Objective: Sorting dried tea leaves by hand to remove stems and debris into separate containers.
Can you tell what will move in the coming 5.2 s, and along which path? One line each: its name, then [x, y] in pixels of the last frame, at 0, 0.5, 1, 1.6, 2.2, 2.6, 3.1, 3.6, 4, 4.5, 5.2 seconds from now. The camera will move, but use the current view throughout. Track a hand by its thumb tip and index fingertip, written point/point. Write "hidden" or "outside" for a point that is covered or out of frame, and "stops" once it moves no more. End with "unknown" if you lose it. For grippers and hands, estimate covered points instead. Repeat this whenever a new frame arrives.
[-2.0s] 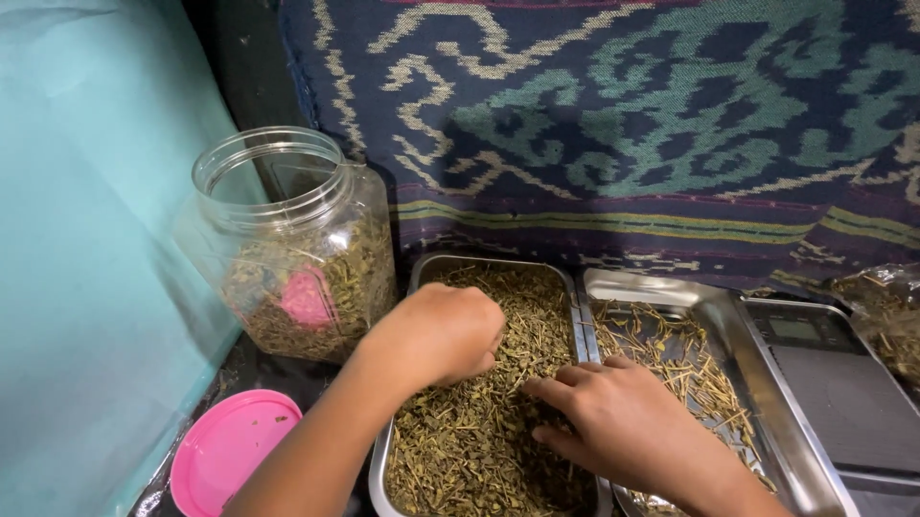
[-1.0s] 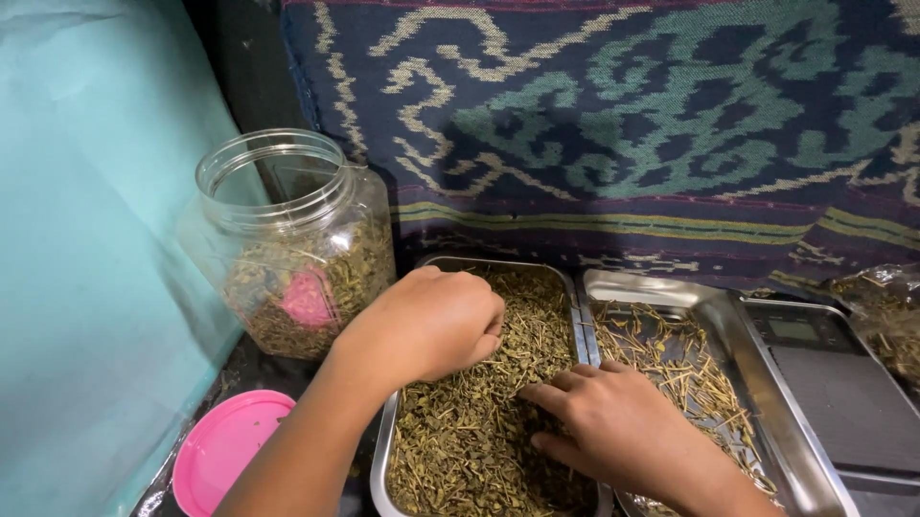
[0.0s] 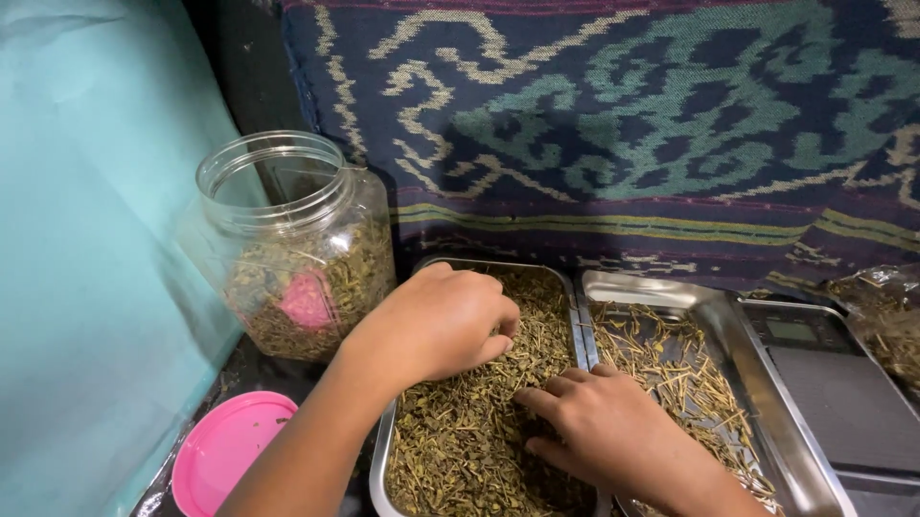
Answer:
left hand: [509, 345]/[499, 344] [506, 351]/[494, 355] [503, 345]/[488, 350] [490, 342]/[483, 343] [448, 283]/[446, 278] [273, 165]/[277, 173] [438, 348]/[457, 298] [471, 367]/[499, 303] [472, 361]/[490, 308] [472, 355]/[484, 293] [468, 348]/[480, 297]
right hand: [530, 449]/[521, 395] [529, 449]/[519, 395] [531, 450]/[520, 397] [532, 449]/[517, 394] [528, 449]/[518, 392] [531, 449]/[517, 394] [549, 421]/[546, 392] [514, 451]/[514, 433] [521, 439]/[536, 438] [510, 469]/[512, 438] [470, 444]/[462, 425]

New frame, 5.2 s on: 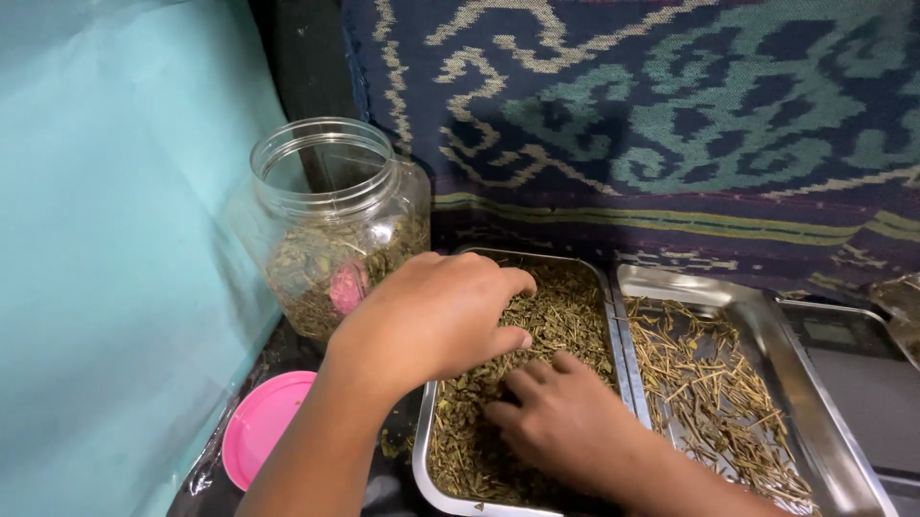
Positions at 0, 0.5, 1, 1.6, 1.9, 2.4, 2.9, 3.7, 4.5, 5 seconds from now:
left hand: [520, 334]/[529, 285] [527, 339]/[528, 286] [527, 338]/[530, 283] [527, 339]/[528, 291] [535, 347]/[541, 304] [539, 352]/[536, 306] [540, 355]/[533, 310] [544, 358]/[532, 324] [544, 371]/[556, 332] [554, 375]/[553, 343]
right hand: [507, 430]/[499, 411] [569, 373]/[556, 354] [572, 367]/[557, 345] [573, 386]/[564, 371] [565, 413]/[549, 385] [541, 418]/[546, 409] [546, 416]/[543, 402] [538, 448]/[552, 429] [552, 385]/[559, 367] [553, 391]/[562, 376]

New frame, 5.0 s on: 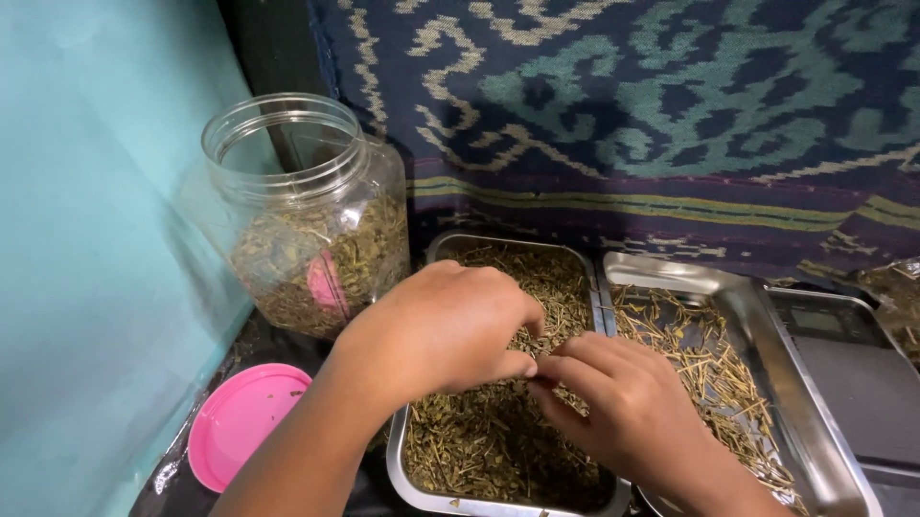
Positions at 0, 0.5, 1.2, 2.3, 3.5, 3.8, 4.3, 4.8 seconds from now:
thin dried tea stem: hidden hidden hidden hidden [558, 351] [561, 358] [594, 333] [585, 342]
left hand: [531, 368]/[532, 334] [524, 355]/[522, 311] [528, 359]/[528, 307] [535, 367]/[524, 334] [545, 362]/[531, 366] [570, 381]/[540, 366] [587, 350]/[558, 349] [574, 340]/[531, 357]
right hand: [530, 384]/[540, 369] [534, 421]/[541, 387] [533, 417]/[536, 402] [532, 422]/[539, 405] [553, 370]/[562, 360] [562, 372]/[571, 362] [606, 345]/[596, 347] [591, 355]/[588, 349]

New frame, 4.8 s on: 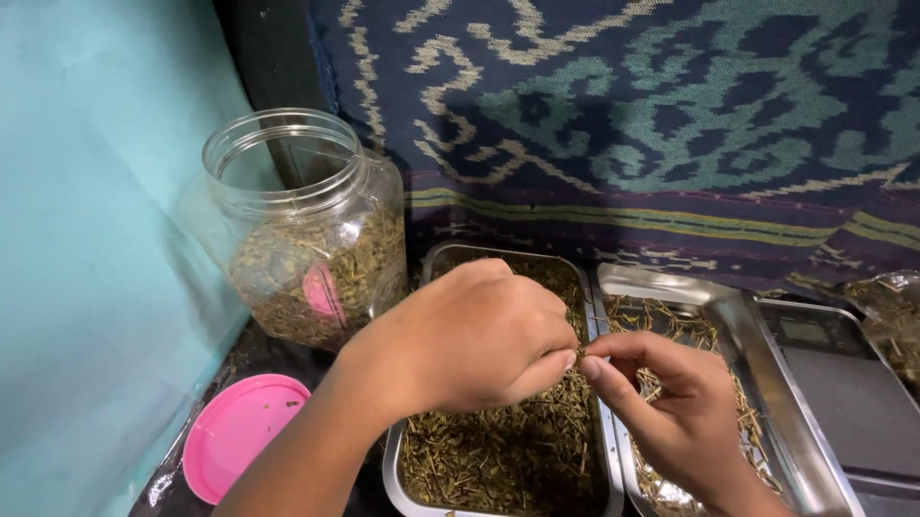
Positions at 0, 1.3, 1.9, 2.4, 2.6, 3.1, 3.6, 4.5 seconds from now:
thin dried tea stem: [581, 355] [596, 370] [576, 357] hidden hidden hidden hidden hidden
left hand: [570, 353]/[528, 369] [592, 367]/[573, 358] [558, 353]/[539, 352] [308, 120]/[315, 133] [289, 129]/[294, 142] [508, 311]/[504, 271] [512, 335]/[500, 301] [517, 345]/[511, 296]
right hand: [586, 367]/[583, 361] [585, 387]/[591, 377] [590, 367]/[573, 358] [624, 345]/[609, 328] [702, 323]/[689, 313] [580, 421]/[568, 408] [561, 411]/[571, 404] [619, 371]/[618, 381]

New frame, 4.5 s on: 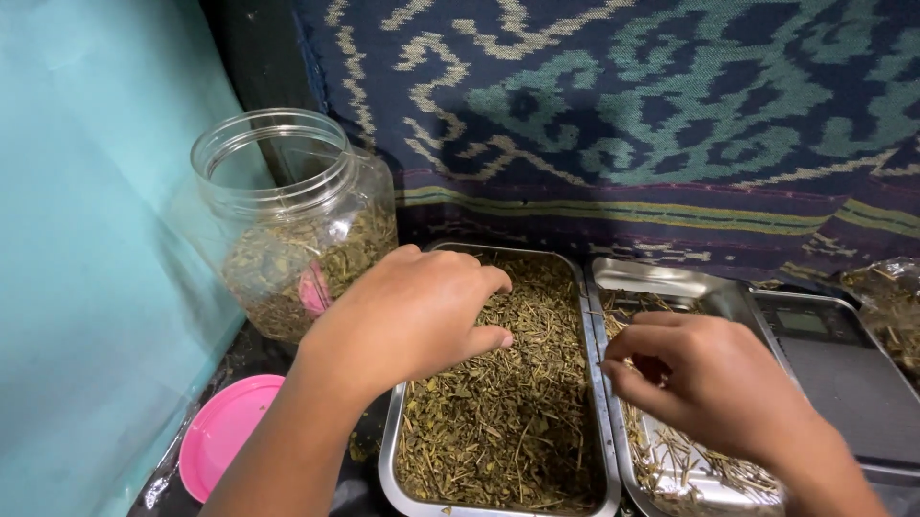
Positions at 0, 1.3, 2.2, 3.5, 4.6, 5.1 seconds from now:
left hand: [508, 342]/[502, 293] [520, 361]/[507, 321] [566, 376]/[518, 364] [560, 354]/[533, 349] [522, 371]/[505, 336] [521, 368]/[504, 334]
right hand: [612, 365]/[612, 376] [537, 422]/[551, 424] [574, 355]/[574, 367] [559, 379]/[554, 350] [603, 392]/[587, 372] [572, 412]/[580, 418]

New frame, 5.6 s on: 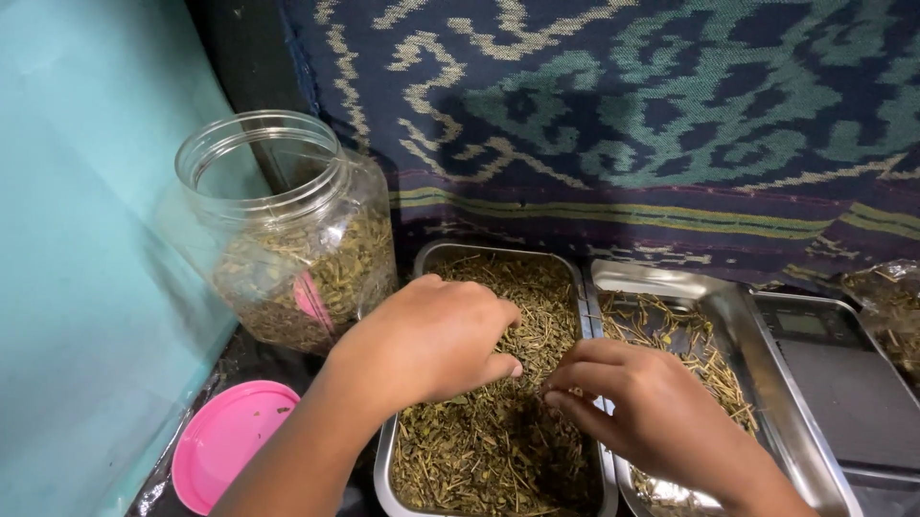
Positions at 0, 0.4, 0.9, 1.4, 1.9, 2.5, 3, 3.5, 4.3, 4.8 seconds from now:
left hand: [519, 370]/[496, 346] [514, 368]/[509, 323] [513, 366]/[505, 327] [517, 370]/[505, 333] [506, 358]/[488, 335] [487, 397]/[471, 428] [533, 364]/[524, 355] [519, 342]/[518, 335] [399, 154]/[387, 116] [507, 376]/[498, 396]
right hand: [550, 399]/[548, 398] [617, 354]/[615, 344] [570, 386]/[556, 363] [571, 393]/[579, 393] [674, 356]/[667, 313] [638, 405]/[643, 347] [628, 416]/[621, 352] [609, 416]/[603, 358] [605, 422]/[595, 371] [604, 422]/[595, 369]

